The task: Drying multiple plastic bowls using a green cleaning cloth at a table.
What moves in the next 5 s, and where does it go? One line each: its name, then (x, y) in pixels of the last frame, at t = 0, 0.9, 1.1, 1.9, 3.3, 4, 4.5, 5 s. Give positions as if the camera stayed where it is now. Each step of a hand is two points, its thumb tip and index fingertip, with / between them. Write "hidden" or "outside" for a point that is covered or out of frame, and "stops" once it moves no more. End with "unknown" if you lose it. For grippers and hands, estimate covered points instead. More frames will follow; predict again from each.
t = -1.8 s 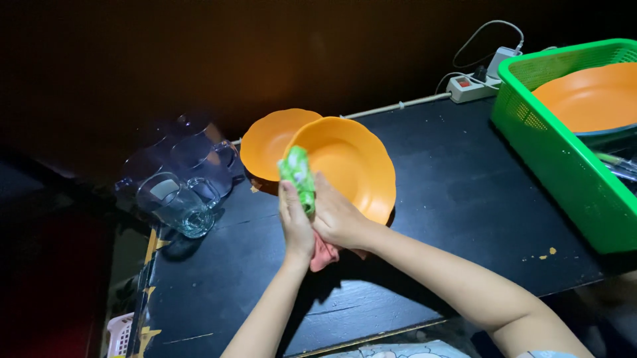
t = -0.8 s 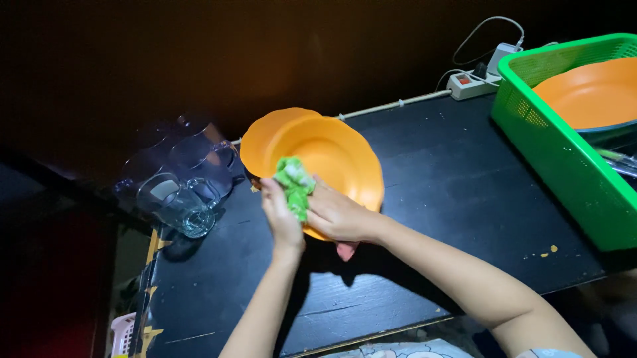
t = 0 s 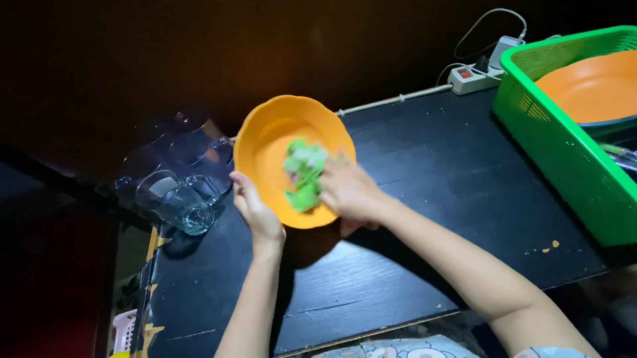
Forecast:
orange plastic bowl: (295, 161) (331, 173) (333, 171) (289, 158) (281, 183) (331, 144) (340, 146) (336, 156)
green patterned cleaning cloth: (306, 175) (321, 186) (306, 189) (294, 199) (306, 199) (311, 176) (327, 172) (333, 174)
left hand: (238, 175)/(261, 158) (263, 177)/(295, 159) (264, 179)/(289, 158) (232, 182)/(255, 167) (223, 167)/(247, 141) (272, 178)/(289, 162) (285, 183)/(309, 171) (283, 185)/(306, 169)
right hand: (322, 193)/(307, 174) (343, 170)/(325, 152) (309, 197)/(297, 154) (305, 210)/(279, 182) (329, 206)/(320, 191) (314, 192)/(307, 166) (326, 179)/(312, 151) (330, 173)/(316, 170)

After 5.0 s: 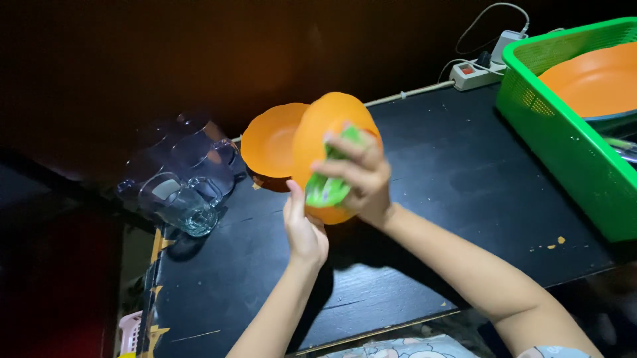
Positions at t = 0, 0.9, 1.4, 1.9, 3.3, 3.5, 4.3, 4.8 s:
orange plastic bowl: (335, 155) (345, 153) (355, 157) (359, 157) (370, 173) (348, 197) (335, 151) (326, 152)
green patterned cleaning cloth: (332, 173) (303, 189) (326, 182) (324, 177) (419, 137) (383, 179) (386, 136) (369, 144)
left hand: (283, 185)/(306, 169) (281, 203)/(310, 179) (286, 203)/(316, 178) (282, 202)/(323, 193) (348, 215)/(354, 203) (349, 217)/(350, 201) (311, 194)/(331, 182) (307, 193)/(326, 183)
right hand: (329, 173)/(315, 169) (317, 192)/(312, 163) (323, 185)/(304, 168) (326, 187)/(309, 167) (413, 102)/(406, 115) (388, 133)/(395, 134) (360, 141)/(359, 129) (363, 140)/(354, 140)

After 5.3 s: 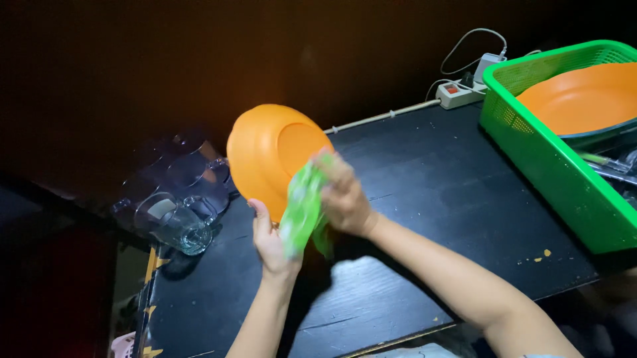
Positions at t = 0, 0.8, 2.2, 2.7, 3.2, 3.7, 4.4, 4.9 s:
orange plastic bowl: (280, 163) (294, 161) (308, 147) (314, 176) (332, 198) (327, 192) (291, 177) (294, 177)
green patterned cleaning cloth: (306, 204) (351, 169) (377, 178) (339, 223) (364, 149) (295, 196) (291, 204) (281, 208)
left hand: (255, 200)/(285, 178) (267, 205)/(285, 178) (275, 209)/(287, 199) (241, 185)/(297, 168) (288, 189)/(301, 176) (271, 193)/(299, 183) (240, 198)/(269, 173) (248, 201)/(264, 177)
right hand: (318, 194)/(313, 179) (334, 181)/(341, 150) (364, 136)/(343, 137) (331, 204)/(335, 198) (359, 132)/(366, 129) (301, 222)/(292, 178) (319, 217)/(279, 200) (296, 221)/(277, 189)

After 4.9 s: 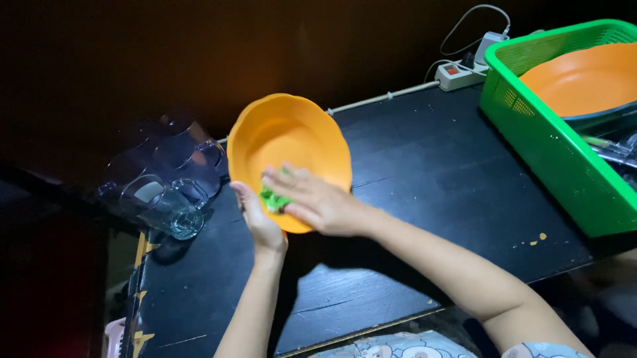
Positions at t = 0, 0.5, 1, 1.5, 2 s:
orange plastic bowl: (290, 162) (313, 169) (341, 183) (343, 182) (276, 136)
green patterned cleaning cloth: (276, 194) (286, 205) (304, 175) (332, 143) (319, 166)
left hand: (242, 187)/(258, 162) (269, 184)/(280, 161) (292, 187)/(300, 163) (294, 185)/(294, 167) (216, 173)/(221, 154)
right hand: (292, 208)/(272, 175) (294, 204)/(283, 162) (311, 180)/(310, 135) (316, 163)/(323, 117) (318, 165)/(307, 162)

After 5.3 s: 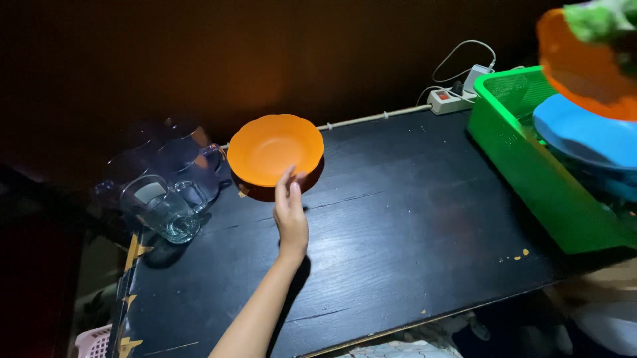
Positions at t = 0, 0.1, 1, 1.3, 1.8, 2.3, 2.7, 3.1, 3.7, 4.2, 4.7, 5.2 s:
orange plastic bowl: hidden hidden (335, 178) (328, 171) (333, 174) (328, 163) (306, 159) (340, 177) (328, 175) (347, 188) (352, 191) (359, 187)
green patterned cleaning cloth: hidden hidden (296, 180) (301, 190) (308, 170) (317, 162) (282, 195) (302, 182) (295, 199) (301, 185) (332, 161) (356, 137)
left hand: (291, 183)/(291, 165) (294, 180)/(308, 163) (286, 188)/(299, 175) (279, 183)/(283, 166) (272, 185)/(280, 166) (253, 188)/(256, 166) (251, 182)/(258, 163) (288, 187)/(289, 167) (277, 186)/(280, 167) (289, 188)/(294, 171) (299, 189)/(299, 174) (292, 193)/(295, 176)

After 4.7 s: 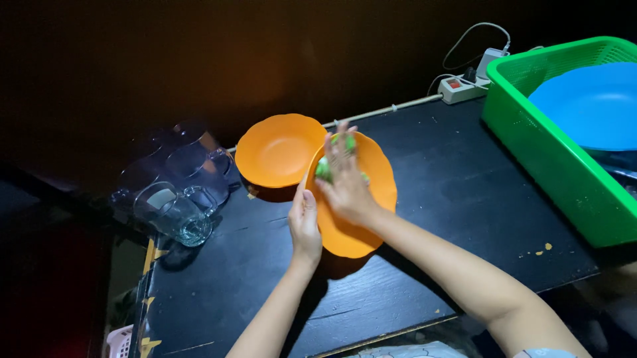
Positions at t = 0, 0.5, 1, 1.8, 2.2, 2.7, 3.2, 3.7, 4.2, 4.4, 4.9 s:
orange plastic bowl: (350, 194) (354, 189) (296, 169) (328, 161) (331, 153) (329, 154) (342, 152) (342, 172) (373, 164) (358, 186) (362, 179)
green patterned cleaning cloth: (334, 161) (357, 136) (313, 218) (338, 163) (321, 182) (332, 172) (322, 171) (327, 164) (331, 194) (381, 130) (393, 112)
left hand: (304, 191)/(303, 176) (295, 195)/(299, 178) (220, 175)/(248, 153) (276, 187)/(294, 180) (276, 196)/(298, 185) (280, 200)/(307, 183) (282, 207)/(316, 188) (278, 213)/(316, 200) (344, 223)/(348, 210) (339, 222)/(349, 210) (341, 223)/(348, 215)
right hand: (318, 179)/(322, 138) (339, 155)/(341, 117) (319, 221)/(299, 207) (331, 183)/(322, 158) (319, 198)/(308, 182) (316, 203)/(313, 170) (311, 199)/(298, 176) (323, 181)/(313, 161) (326, 203)/(345, 195) (373, 144)/(365, 134) (404, 129)/(377, 123)

